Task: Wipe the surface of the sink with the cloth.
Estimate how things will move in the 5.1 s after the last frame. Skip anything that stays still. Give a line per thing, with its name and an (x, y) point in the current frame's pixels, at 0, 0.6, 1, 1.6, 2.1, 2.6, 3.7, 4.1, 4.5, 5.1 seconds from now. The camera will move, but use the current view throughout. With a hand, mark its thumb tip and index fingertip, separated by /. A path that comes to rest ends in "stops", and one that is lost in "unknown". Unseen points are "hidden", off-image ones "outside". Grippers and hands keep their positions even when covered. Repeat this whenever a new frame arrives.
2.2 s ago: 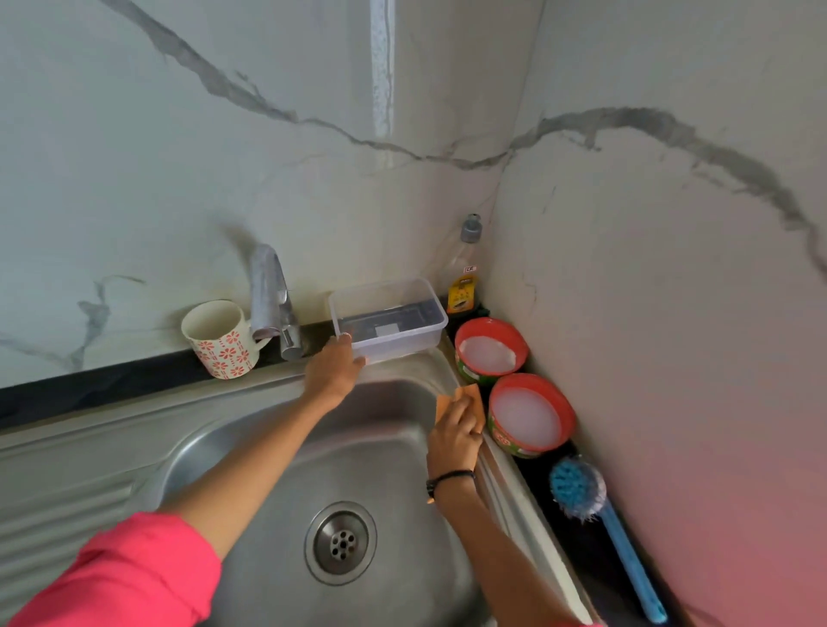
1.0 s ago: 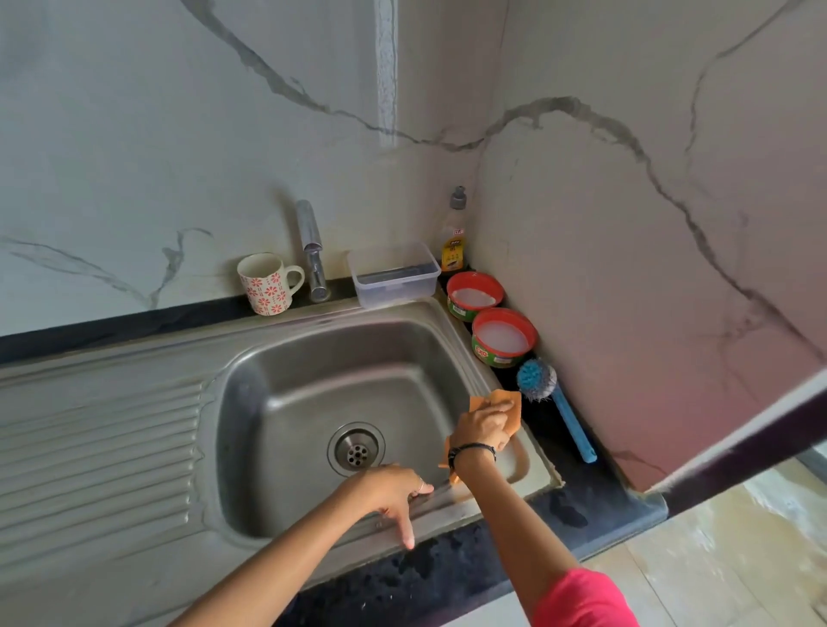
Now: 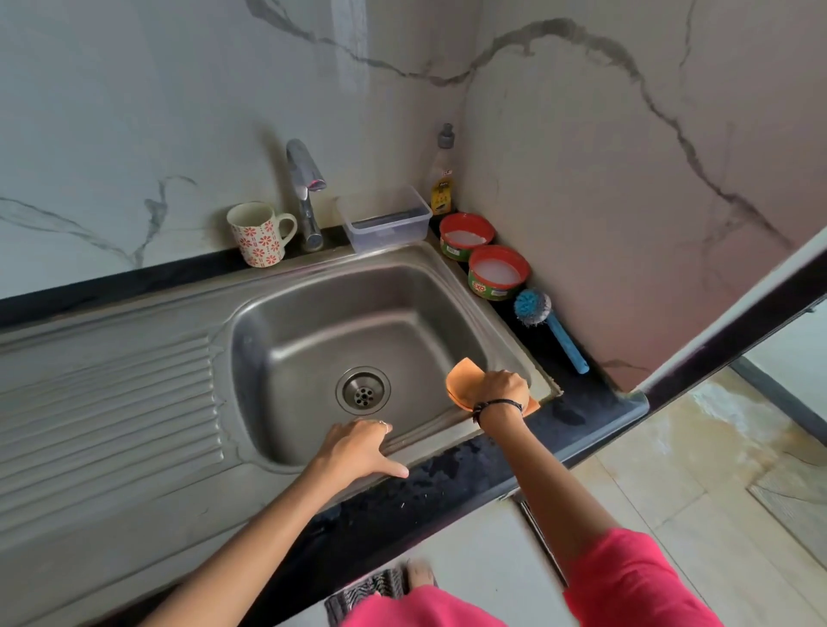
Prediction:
orange cleaning cloth: (476, 385) (379, 395) (448, 372) (488, 409) (472, 414) (406, 457) (239, 543) (187, 562) (154, 575) (60, 621)
left hand: (408, 468)/(389, 415) (378, 481)/(334, 411) (397, 461)/(349, 412) (398, 470)/(356, 422) (391, 483)/(329, 432) (339, 516)/(241, 493) (155, 619)/outside (108, 626)/outside outside outside
right hand: (483, 377)/(495, 388) (382, 389)/(388, 416) (425, 352)/(402, 356) (466, 444)/(442, 429) (439, 442)/(417, 440) (366, 482)/(342, 485) (169, 573)/(144, 579) (103, 601)/(89, 599) (69, 615)/(63, 626) outside

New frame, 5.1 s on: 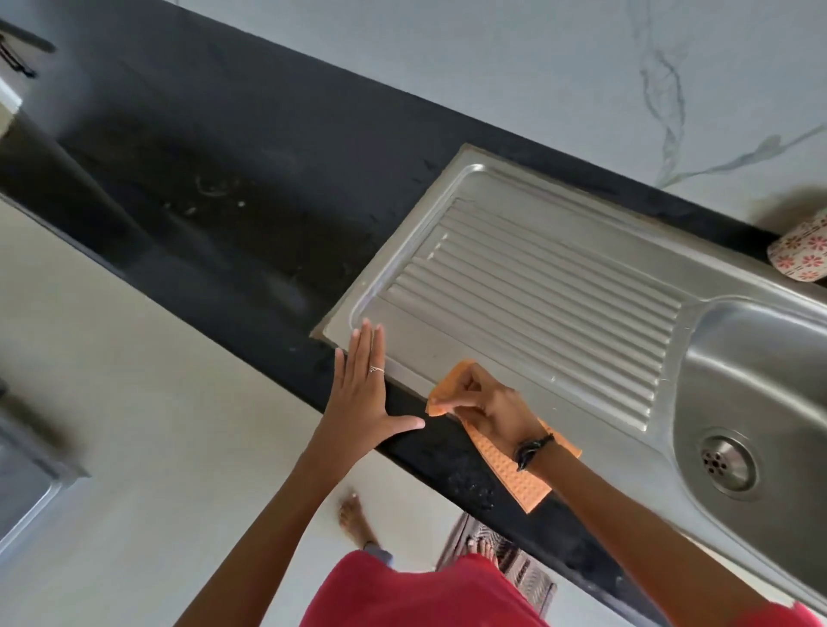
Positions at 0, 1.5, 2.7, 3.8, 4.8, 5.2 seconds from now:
orange cleaning cloth: (503, 436) (403, 360) (392, 334) (427, 258) (468, 219) (463, 201)
left hand: (428, 412)/(376, 320) (343, 349)/(339, 250) (356, 292)/(373, 211) (405, 214)/(414, 153) (424, 192)/(435, 136) (426, 179)/(437, 138)
right hand: (453, 407)/(431, 405) (351, 348)/(335, 347) (372, 300)/(368, 275) (426, 225)/(426, 212) (484, 176)/(488, 166) (435, 188)/(459, 175)

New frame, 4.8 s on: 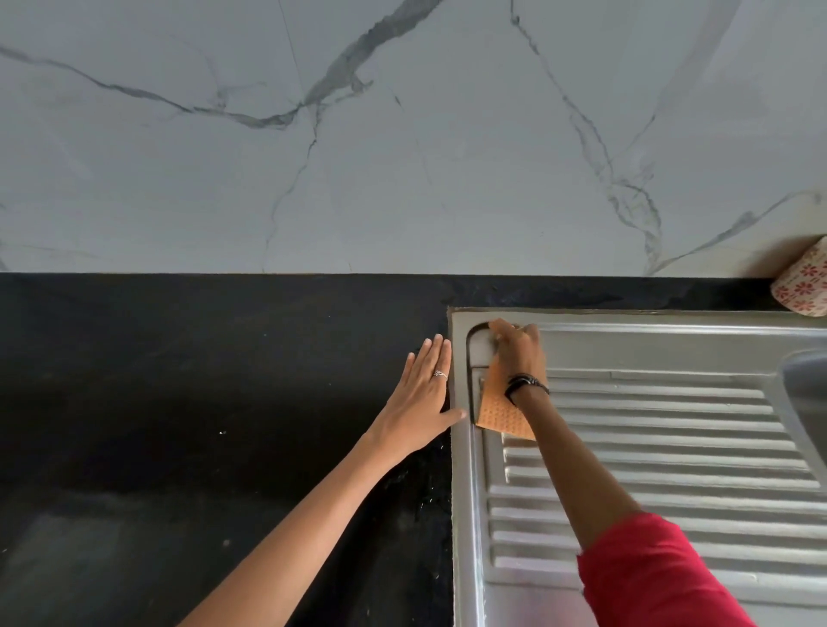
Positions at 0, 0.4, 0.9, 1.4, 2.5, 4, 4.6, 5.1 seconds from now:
orange cleaning cloth: (505, 392) (510, 390) (508, 367) (580, 366) (768, 401) (576, 420) (776, 430) (773, 453)
left hand: (466, 404)/(444, 334) (464, 390)/(450, 337) (483, 393)/(471, 342) (561, 397)/(552, 346) (671, 437)/(646, 376) (570, 444)/(535, 396) (689, 476)/(663, 419) (689, 542)/(607, 448)
right hand: (499, 340)/(492, 325) (477, 394)/(478, 354) (468, 364)/(477, 326) (556, 360)/(560, 327) (763, 391)/(774, 368) (558, 420)/(535, 384) (761, 416)/(764, 388) (748, 439)/(753, 409)

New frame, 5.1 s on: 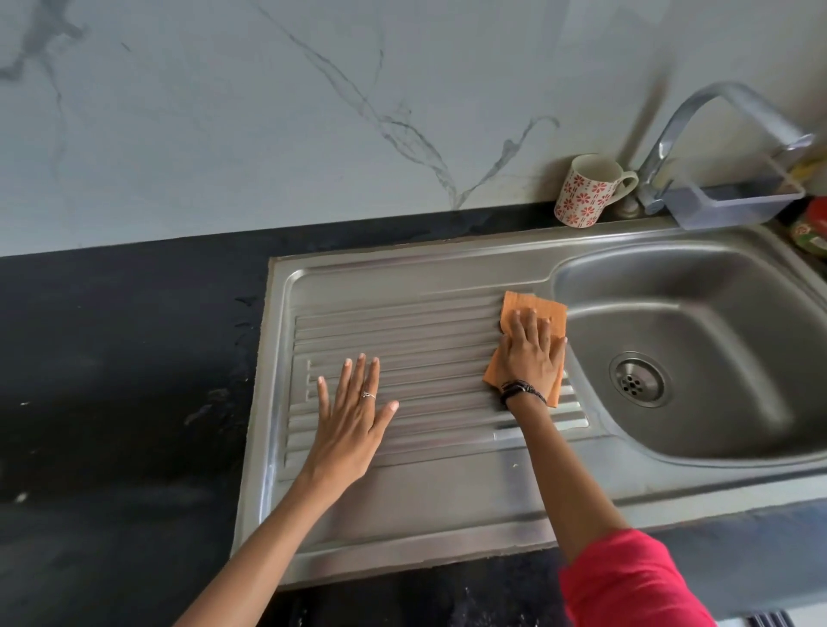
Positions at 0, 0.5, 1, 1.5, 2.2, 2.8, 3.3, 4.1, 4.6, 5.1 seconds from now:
orange cleaning cloth: (529, 341) (367, 356) (320, 380) (494, 363) (568, 393) (376, 408) (314, 449) (553, 422) (578, 444) (364, 468)
left hand: (388, 406)/(364, 352) (291, 438)/(279, 390) (304, 482)/(290, 415) (419, 439)/(405, 391) (513, 471)/(485, 415) (346, 491)/(313, 435) (308, 534)/(233, 473) (471, 522)/(423, 454) (470, 529)/(428, 468) (344, 540)/(292, 484)
right hand: (508, 333)/(518, 309) (339, 354)/(342, 325) (288, 394)/(281, 363) (465, 370)/(466, 332) (563, 393)/(542, 359) (366, 414)/(349, 381) (300, 463)/(281, 422) (543, 424)/(536, 383) (562, 466)/(564, 410) (353, 510)/(332, 453)

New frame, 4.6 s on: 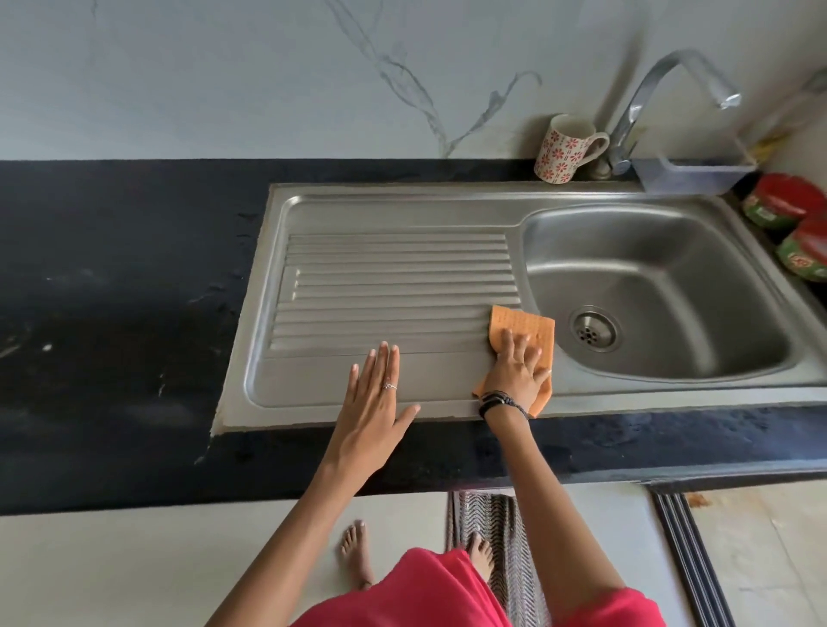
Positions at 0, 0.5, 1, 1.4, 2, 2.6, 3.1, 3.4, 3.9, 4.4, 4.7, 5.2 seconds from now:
orange cleaning cloth: (519, 353) (337, 353) (302, 372) (383, 385) (588, 376) (556, 348) (532, 305) (526, 269) (526, 244) (517, 283) (519, 306) (529, 331)
left hand: (416, 395)/(386, 341) (313, 392)/(274, 342) (292, 404)/(243, 355) (377, 410)/(332, 353) (559, 402)/(544, 338) (540, 333)/(528, 294) (537, 269)/(527, 234) (535, 248)/(527, 215) (551, 233)/(528, 213) (523, 247)/(514, 231) (524, 258)/(517, 241) (531, 295)/(522, 281)
right hand: (504, 369)/(513, 325) (324, 384)/(311, 339) (288, 406)/(267, 374) (397, 419)/(366, 385) (623, 394)/(587, 365) (567, 376)/(541, 351) (522, 299)/(511, 281) (520, 264)/(516, 246) (518, 230)/(527, 234) (522, 246)/(501, 271) (525, 262)/(503, 300) (527, 308)/(510, 340)

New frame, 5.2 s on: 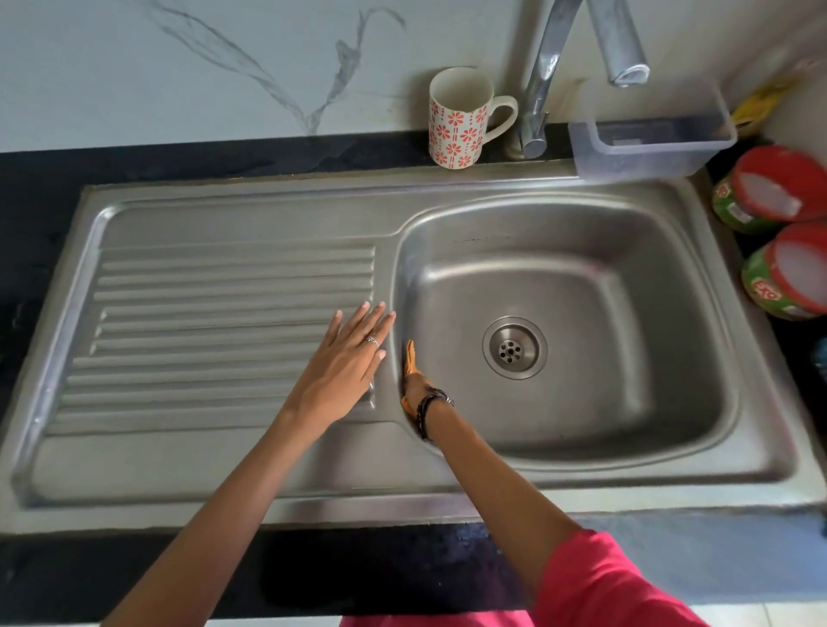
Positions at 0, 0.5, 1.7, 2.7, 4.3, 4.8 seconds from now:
orange cleaning cloth: (410, 368) (443, 438) (555, 447) (642, 346) hidden hidden
left hand: (378, 349)/(383, 318) (422, 398)/(429, 349) (513, 457)/(517, 435) (659, 459)/(639, 447) (541, 420)/(537, 395) (412, 320)/(416, 315)
right hand: (402, 345)/(393, 374) (440, 447)/(438, 439) (546, 440)/(549, 459) (646, 331)/(639, 323) unknown

